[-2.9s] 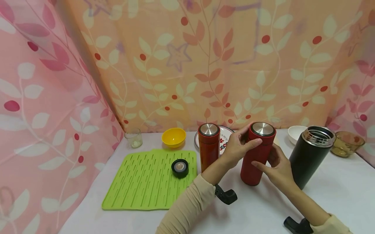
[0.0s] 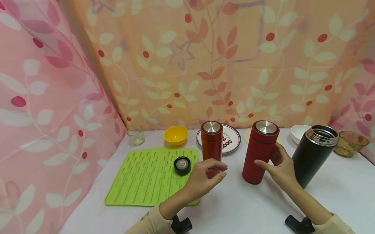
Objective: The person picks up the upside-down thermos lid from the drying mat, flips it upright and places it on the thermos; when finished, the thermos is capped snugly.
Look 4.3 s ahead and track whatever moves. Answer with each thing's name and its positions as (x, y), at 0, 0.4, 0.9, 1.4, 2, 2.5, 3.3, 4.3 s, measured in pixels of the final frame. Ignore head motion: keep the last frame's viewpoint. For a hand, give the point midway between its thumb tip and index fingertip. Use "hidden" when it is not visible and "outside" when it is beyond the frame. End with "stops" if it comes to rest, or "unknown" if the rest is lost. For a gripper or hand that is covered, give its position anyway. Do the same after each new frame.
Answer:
black thermos lid: (182, 165) (182, 165) (182, 166) (183, 163) (186, 148) (215, 158) (221, 161) (228, 161)
left hand: (226, 169) (181, 159) (180, 166) (181, 163) (185, 149) (213, 159) (215, 153) (221, 158)
right hand: (263, 150) (263, 150) (262, 151) (262, 150) (287, 143) (236, 159) (230, 160) (235, 161)

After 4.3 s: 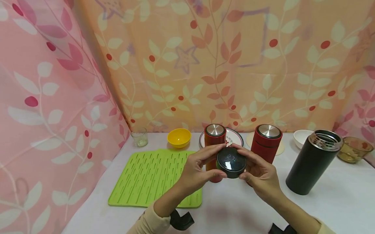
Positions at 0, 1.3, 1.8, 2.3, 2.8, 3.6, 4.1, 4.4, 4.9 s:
black thermos lid: (231, 162) (229, 154) (267, 145) (326, 134) (335, 138) (330, 135) (327, 137) stops
left hand: (225, 160) (225, 153) (263, 143) (323, 130) (334, 131) (334, 131) (329, 131) (331, 132) (328, 133)
right hand: (238, 163) (337, 143) (326, 155) (324, 157) stops

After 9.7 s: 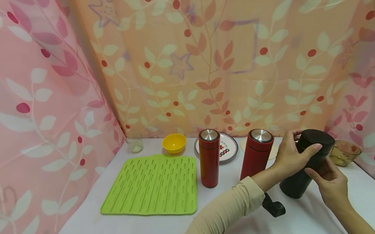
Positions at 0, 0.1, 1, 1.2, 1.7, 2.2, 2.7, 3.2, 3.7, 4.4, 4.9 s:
left hand: (313, 139) (316, 140) (321, 141) (315, 140) (317, 141) (316, 141) (319, 142) (318, 141) (319, 141) (321, 140) (317, 139)

